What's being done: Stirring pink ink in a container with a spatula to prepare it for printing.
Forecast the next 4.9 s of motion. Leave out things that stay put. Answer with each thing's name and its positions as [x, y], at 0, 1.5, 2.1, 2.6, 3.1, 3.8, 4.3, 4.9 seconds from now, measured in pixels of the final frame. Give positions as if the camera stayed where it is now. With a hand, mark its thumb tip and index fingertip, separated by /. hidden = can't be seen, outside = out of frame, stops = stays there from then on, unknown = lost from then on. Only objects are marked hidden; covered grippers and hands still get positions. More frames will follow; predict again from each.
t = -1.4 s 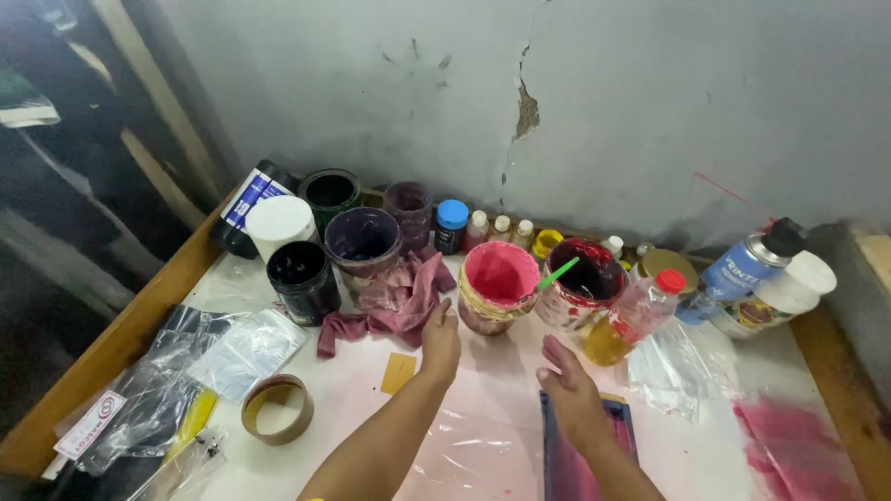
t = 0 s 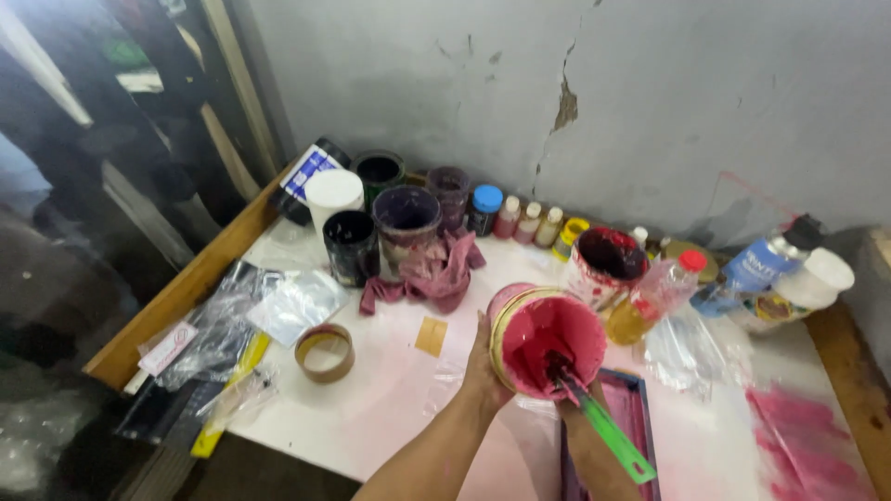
pink ink tub with yellowish rim: [544, 338] [561, 379] [568, 383] [556, 365] [557, 365] [564, 374] stops
green-handled spatula: [582, 399] [606, 440] [620, 440] [635, 434] [637, 437] [593, 443] [611, 446] [600, 446]
left hand: [480, 310]/[528, 309] [518, 334]/[541, 335] [524, 336]/[527, 326] [506, 319]/[535, 323] [508, 319]/[534, 321] [515, 331]/[520, 323] stops
right hand: [552, 396]/[558, 365] [621, 458]/[608, 441] [627, 472]/[624, 458] [671, 459]/[656, 442] [659, 477]/[651, 455] [601, 464]/[592, 436] [624, 459]/[613, 450] [608, 460]/[597, 449]

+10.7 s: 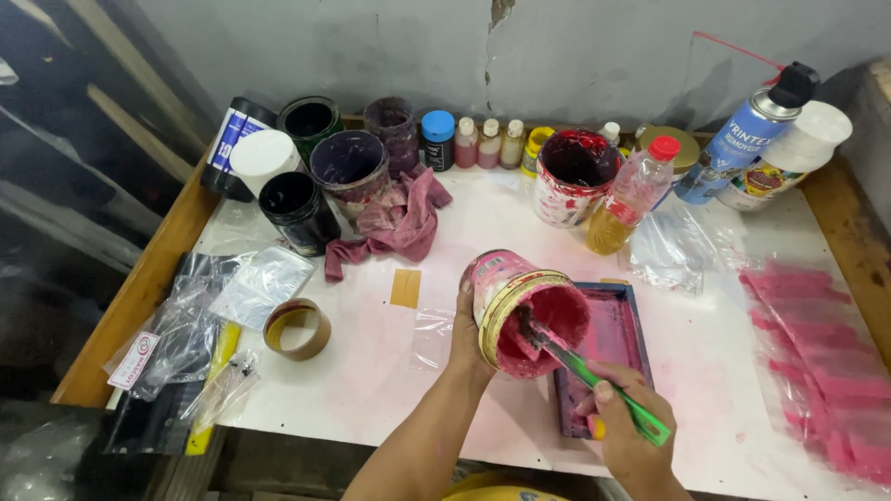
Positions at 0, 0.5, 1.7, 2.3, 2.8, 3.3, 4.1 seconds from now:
green-handled spatula: [589, 376] [578, 369] [589, 357] [591, 356] [585, 372] [589, 366] [582, 369]
right hand: [603, 386]/[588, 372] [584, 392]/[575, 372] [593, 378]/[584, 356] [600, 374]/[589, 356] [597, 383]/[584, 371] [593, 384]/[587, 366] [588, 383]/[575, 364]

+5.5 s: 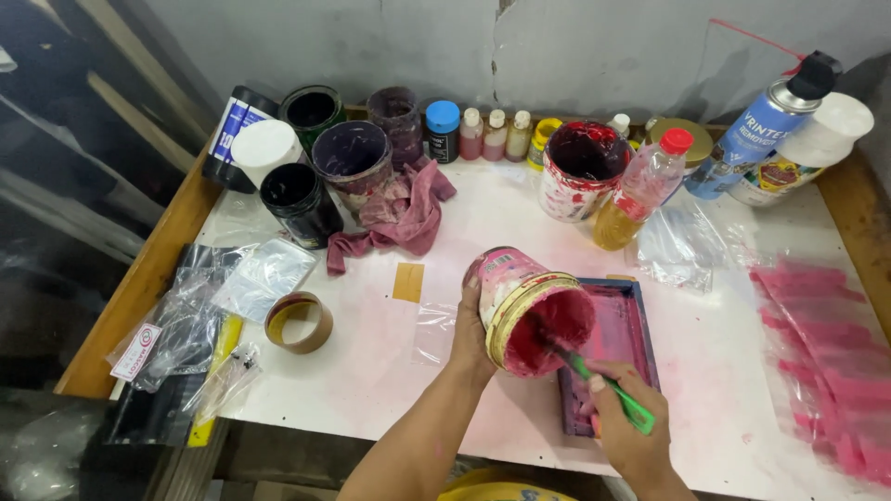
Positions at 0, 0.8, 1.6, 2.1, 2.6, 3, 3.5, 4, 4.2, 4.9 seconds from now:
green-handled spatula: [585, 369] [598, 356] [600, 366] [590, 371] [599, 360] [589, 371] [600, 356] [605, 367] [591, 377] [599, 371]
right hand: [598, 380]/[585, 372] [607, 377]/[601, 356] [618, 372]/[603, 361] [602, 379]/[589, 370] [610, 379]/[600, 362] [603, 377]/[588, 368] [608, 379]/[601, 359] [625, 376]/[607, 365] [604, 382]/[589, 372] [617, 390]/[607, 372]

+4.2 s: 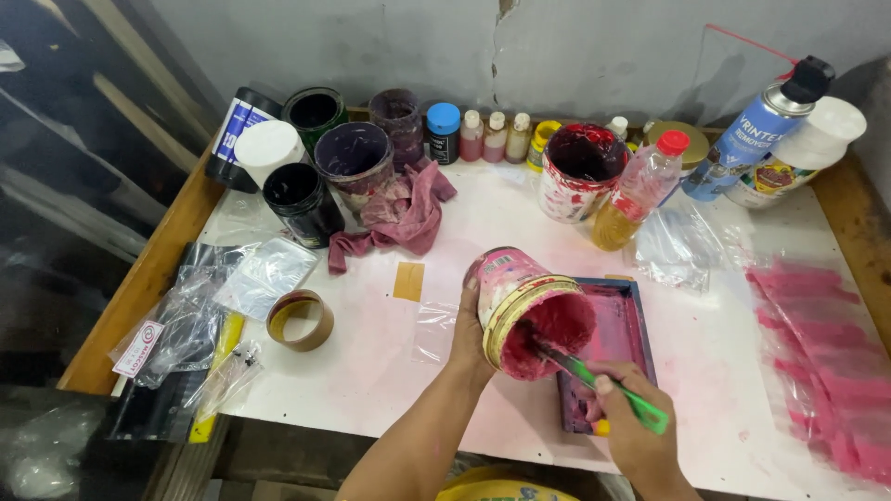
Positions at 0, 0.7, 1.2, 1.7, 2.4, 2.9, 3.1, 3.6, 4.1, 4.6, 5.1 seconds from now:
green-handled spatula: [589, 376] [596, 370] [586, 367] [598, 375] [594, 371] [580, 387] [603, 377] [597, 380] [589, 371] [615, 361] [616, 377]
left hand: [477, 275]/[490, 263] [474, 273]/[479, 262] [477, 276]/[483, 262] [479, 278]/[500, 270] [469, 275]/[485, 266] [472, 277]/[483, 265] [468, 274]/[479, 263] [472, 277]/[486, 271] [478, 280]/[484, 264] [461, 274]/[492, 266] [467, 274]/[471, 262]
right hand: [602, 380]/[587, 371] [614, 388]/[604, 371] [592, 390]/[586, 371] [614, 390]/[601, 377] [606, 402]/[599, 385] [594, 407]/[582, 389] [612, 404]/[612, 392] [617, 397]/[604, 383] [603, 381]/[593, 371] [646, 372]/[631, 360] [639, 391]/[627, 375]

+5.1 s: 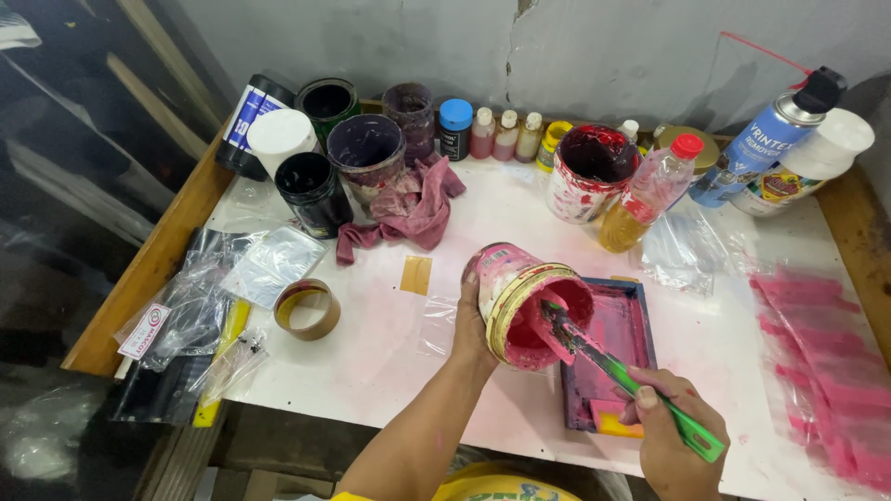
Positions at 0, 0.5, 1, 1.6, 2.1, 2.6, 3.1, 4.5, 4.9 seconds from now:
green-handled spatula: [622, 376] [621, 373] [605, 364] [597, 368] [602, 360] [599, 365] [578, 372] [581, 371] [586, 374]
left hand: [477, 269]/[481, 258] [478, 268]/[503, 262] [486, 275]/[490, 261] [487, 274]/[491, 261] [482, 273]/[499, 264] [482, 278]/[489, 265] [478, 278]/[490, 268] [476, 275]/[500, 271] [478, 277]/[503, 271]
right hand: [646, 391]/[634, 375] [645, 390]/[633, 373] [614, 379]/[607, 363] [607, 380]/[595, 367] [617, 377]/[607, 357] [610, 377]/[599, 366] [578, 393]/[570, 373] [591, 383]/[580, 369] [602, 384]/[585, 374]

